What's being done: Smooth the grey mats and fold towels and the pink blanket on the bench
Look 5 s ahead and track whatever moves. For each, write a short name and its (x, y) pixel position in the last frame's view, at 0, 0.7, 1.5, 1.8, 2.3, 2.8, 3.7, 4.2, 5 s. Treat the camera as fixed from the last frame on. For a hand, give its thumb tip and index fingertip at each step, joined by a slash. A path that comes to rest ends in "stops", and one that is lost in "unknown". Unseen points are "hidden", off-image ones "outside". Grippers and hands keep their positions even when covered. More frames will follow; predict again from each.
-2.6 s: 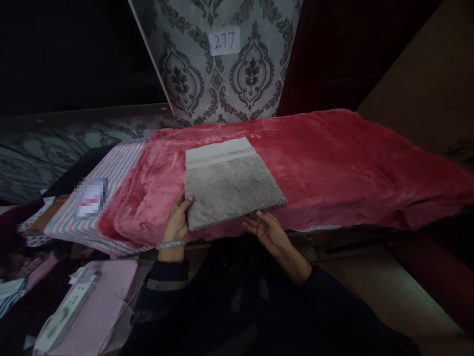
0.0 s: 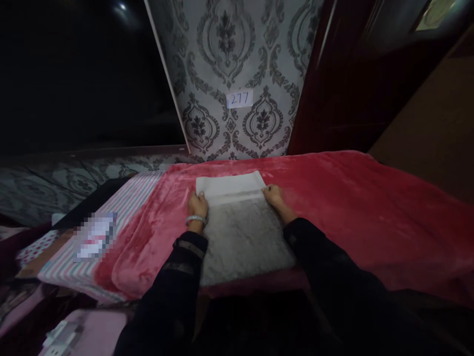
left hand: (204, 192)/(202, 190) (207, 194)/(205, 192) (204, 210)/(200, 204) (205, 224)/(197, 210) (204, 228)/(198, 215) (252, 248)/(245, 225) (248, 247)/(245, 226) (249, 247)/(251, 227) (236, 247)/(240, 228)
right hand: (262, 187)/(261, 189) (271, 205)/(275, 203) (276, 212)/(280, 210) (288, 219)/(287, 224) (287, 228)/(289, 223) (256, 241)/(254, 221) (256, 247)/(250, 227) (259, 234)/(246, 220) (254, 228)/(245, 216)

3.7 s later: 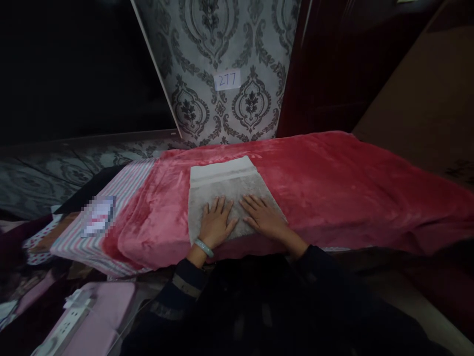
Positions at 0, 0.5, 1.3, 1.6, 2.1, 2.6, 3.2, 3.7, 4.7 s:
left hand: (235, 218)/(233, 202) (236, 217)/(238, 201) (223, 215)/(227, 200) (224, 218)/(222, 202) (221, 217)/(219, 201) (205, 210)/(204, 197) (215, 182)/(206, 176) (202, 181)/(196, 175) (216, 175)/(212, 170)
right hand: (242, 217)/(238, 202) (244, 204)/(234, 195) (241, 202)/(234, 193) (239, 203)/(232, 193) (245, 198)/(243, 187) (252, 198)/(251, 187) (237, 190)/(236, 179) (239, 186)/(236, 176) (233, 176)/(229, 169)

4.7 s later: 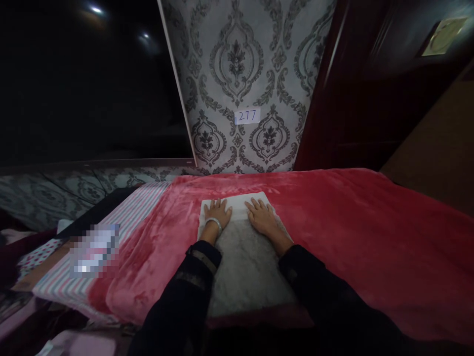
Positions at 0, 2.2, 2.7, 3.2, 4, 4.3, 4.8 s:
folded grey towel: (243, 243) (246, 243) (245, 245) (244, 246) (275, 230) (276, 231) (278, 232)
left hand: (231, 209)/(226, 202) (201, 246)/(199, 235) (200, 247)/(198, 237) (204, 244)/(206, 241) (243, 222)/(238, 218) (245, 225)/(235, 208) (246, 235)/(236, 213)

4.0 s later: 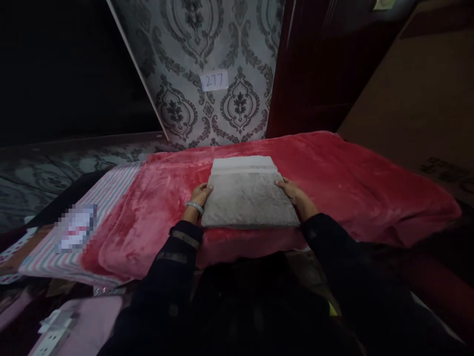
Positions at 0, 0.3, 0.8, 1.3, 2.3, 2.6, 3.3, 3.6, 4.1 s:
left hand: (216, 186)/(213, 185) (219, 189)/(210, 177) (219, 196)/(210, 181) (210, 200)/(207, 189) (248, 213)/(244, 197) (247, 213)/(243, 197) (246, 213)/(239, 197) (229, 216)/(222, 203) (248, 210)/(245, 196)
right hand: (273, 183)/(271, 178) (273, 188)/(273, 184) (276, 200)/(276, 193) (282, 199)/(284, 187) (254, 209)/(249, 194) (254, 194)/(253, 180) (259, 214)/(253, 200) (266, 223)/(258, 209) (253, 202)/(246, 191)

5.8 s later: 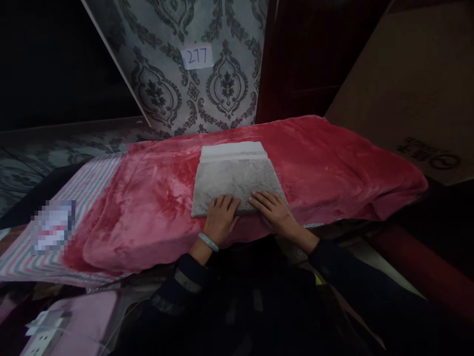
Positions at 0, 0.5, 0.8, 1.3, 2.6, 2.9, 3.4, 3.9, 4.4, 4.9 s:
left hand: (236, 214)/(240, 200) (231, 210)/(236, 196) (214, 201)/(225, 191) (222, 209)/(231, 192) (219, 171)/(210, 163) (219, 171)/(209, 163) (219, 171)/(209, 163) (219, 171)/(210, 163) (214, 176)/(210, 165) (221, 192)/(220, 178)
right hand: (261, 209)/(247, 201) (251, 201)/(238, 196) (249, 197)/(235, 192) (239, 186)/(235, 178) unknown

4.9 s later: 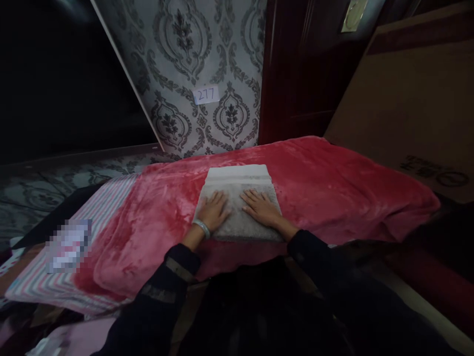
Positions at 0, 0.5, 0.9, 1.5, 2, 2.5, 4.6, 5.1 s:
folded grey towel: (238, 200) (238, 200) (238, 200) (235, 201) (236, 199) (236, 201) (390, 189) hidden
left hand: (228, 211)/(226, 197) (225, 220)/(221, 205) (217, 227)/(215, 214) (233, 240)/(239, 219) (228, 232)/(238, 222) (195, 204)/(192, 201) (352, 120)/(352, 124) outside
right hand: (241, 208)/(239, 196) (246, 217)/(240, 205) (268, 238)/(262, 222) (276, 232)/(275, 230) (265, 224)/(265, 216) (285, 202)/(273, 203) outside unknown

